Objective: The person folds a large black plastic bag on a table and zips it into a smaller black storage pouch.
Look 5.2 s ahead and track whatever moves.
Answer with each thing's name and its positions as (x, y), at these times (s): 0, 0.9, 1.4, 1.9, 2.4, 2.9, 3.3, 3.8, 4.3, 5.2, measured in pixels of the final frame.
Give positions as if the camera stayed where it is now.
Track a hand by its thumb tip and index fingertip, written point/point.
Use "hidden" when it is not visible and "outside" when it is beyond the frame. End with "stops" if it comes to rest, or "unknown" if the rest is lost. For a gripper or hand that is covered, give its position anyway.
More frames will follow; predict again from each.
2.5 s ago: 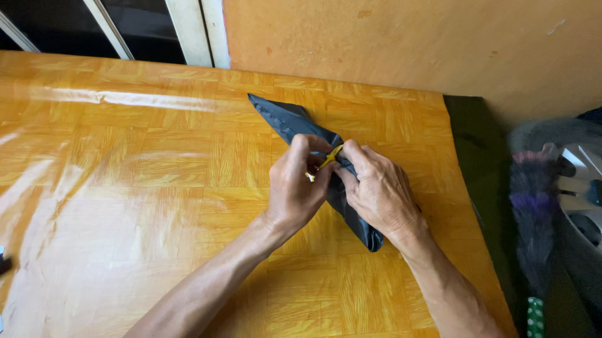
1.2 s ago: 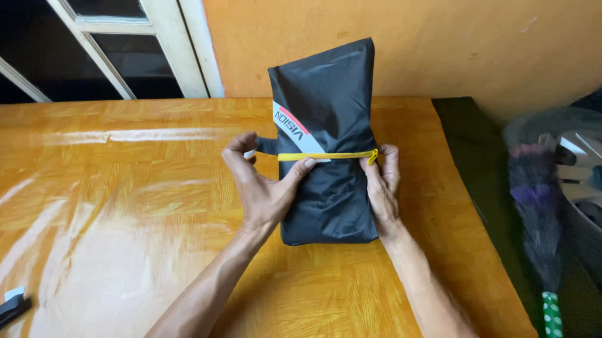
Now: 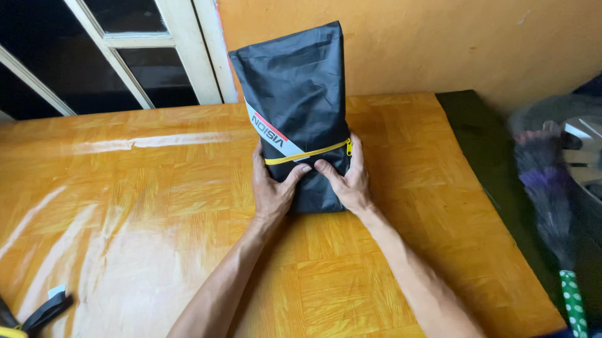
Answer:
black pouch with yellow zipper: (293, 96) (302, 101) (294, 110) (307, 110) (297, 123) (300, 123) (303, 112) (303, 129) (301, 131) (318, 120)
folded black plastic bag: (312, 188) (299, 185) (298, 178) (304, 172) (298, 178) (302, 180) (288, 170) (276, 168) (272, 167) (282, 166)
left hand: (306, 167)/(262, 135) (267, 154)/(268, 148) (262, 149)/(256, 147) (293, 164)/(269, 138) (277, 154)/(259, 156) (281, 155)/(262, 155) (294, 153)/(265, 153) (306, 164)/(260, 161) (297, 166)/(250, 160) (305, 167)/(271, 157)
right hand: (317, 160)/(345, 129) (317, 161)/(344, 150) (305, 189)/(329, 134) (312, 175)/(339, 145) (308, 176)/(328, 149) (320, 159)/(332, 153) (303, 159)/(324, 145) (305, 173)/(315, 160) (305, 172)/(317, 162) (308, 161)/(324, 167)

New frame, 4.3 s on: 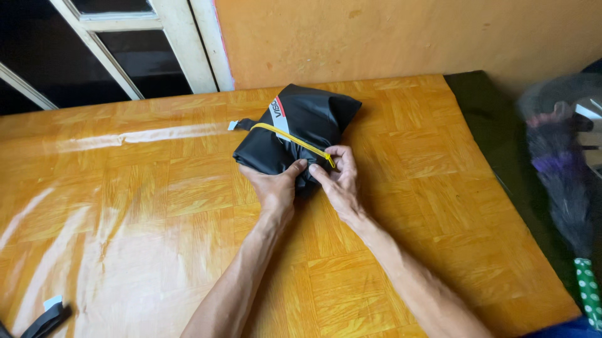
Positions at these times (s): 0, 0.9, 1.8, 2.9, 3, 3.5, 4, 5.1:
black pouch with yellow zipper: (309, 118) (329, 107) (323, 137) (312, 138) (308, 141) (310, 157) (302, 140) (301, 135)
folded black plastic bag: (278, 159) (290, 158) (322, 186) (315, 199) (316, 203) (312, 206) (311, 179) (306, 176)
left hand: (306, 157)/(254, 151) (316, 159)/(279, 149) (302, 189)/(295, 169) (310, 151)/(285, 135) (301, 143)/(284, 134) (303, 181)/(288, 160) (289, 148)/(262, 142) (295, 183)/(266, 143)
right hand: (313, 163)/(326, 152) (318, 152)/(334, 157) (327, 169)/(339, 159) (331, 144)/(338, 161) (331, 147)/(337, 161) (320, 183)/(332, 165) (325, 176)/(343, 152) (318, 182)/(335, 161)

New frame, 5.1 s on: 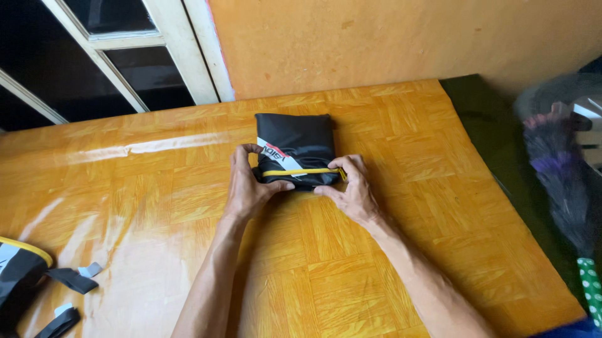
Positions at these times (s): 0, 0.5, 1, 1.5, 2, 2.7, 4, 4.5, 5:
black pouch with yellow zipper: (297, 144) (310, 147) (313, 144) (338, 167) (331, 154) (305, 174) stops
left hand: (293, 190)/(264, 152) (294, 183)/(278, 178) (283, 176)/(276, 177) (314, 205)/(295, 202) (314, 180)/(298, 168) (337, 212)/(348, 199) (316, 212)/(288, 162) (315, 213)/(286, 166) (285, 216)/(276, 207)
right hand: (316, 188)/(331, 167) (344, 177)/(353, 179) (343, 174)/(352, 167) (323, 157)/(334, 140) (321, 148)/(334, 124) (318, 142)/(315, 127) (298, 159)/(314, 132) (296, 155)/(310, 133) (322, 215)/(305, 189)

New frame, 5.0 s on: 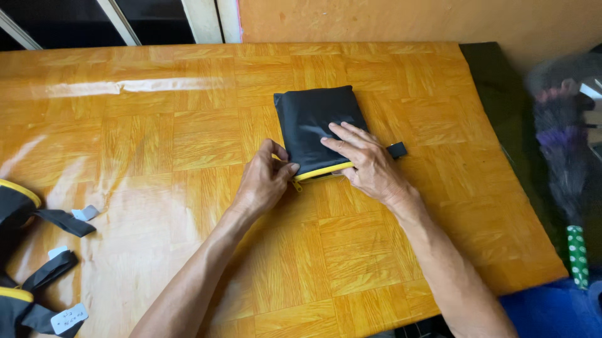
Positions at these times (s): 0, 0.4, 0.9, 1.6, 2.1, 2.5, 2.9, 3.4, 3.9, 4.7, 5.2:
black pouch with yellow zipper: (323, 130) (325, 129) (327, 129) (328, 127) (327, 130) (328, 132) (332, 137) stops
left hand: (298, 168)/(289, 158) (303, 176)/(299, 173) (304, 175)/(300, 174) (307, 176)/(304, 176) (312, 182)/(304, 179) (307, 184)/(302, 179) (305, 187)/(303, 182) (304, 184)/(310, 164) (303, 184)/(308, 166) stops
right hand: (335, 171)/(321, 142) (309, 186)/(323, 182) (311, 193)/(311, 192) (323, 187)/(320, 186) (322, 192)/(323, 197) (338, 187)/(338, 192) (350, 187)/(351, 191) (342, 189)/(335, 181) (344, 189)/(344, 185) (348, 191)/(344, 180) (349, 190)/(343, 180)

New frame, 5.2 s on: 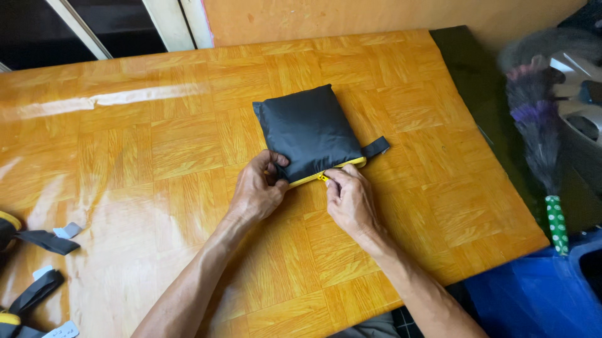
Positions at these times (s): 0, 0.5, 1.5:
black pouch with yellow zipper: (308, 133) (301, 129) (309, 150)
left hand: (281, 184)/(285, 167) (282, 186)/(283, 168) (274, 136)/(273, 134)
right hand: (330, 183)/(323, 174) (332, 181)/(325, 169) (347, 88)/(332, 100)

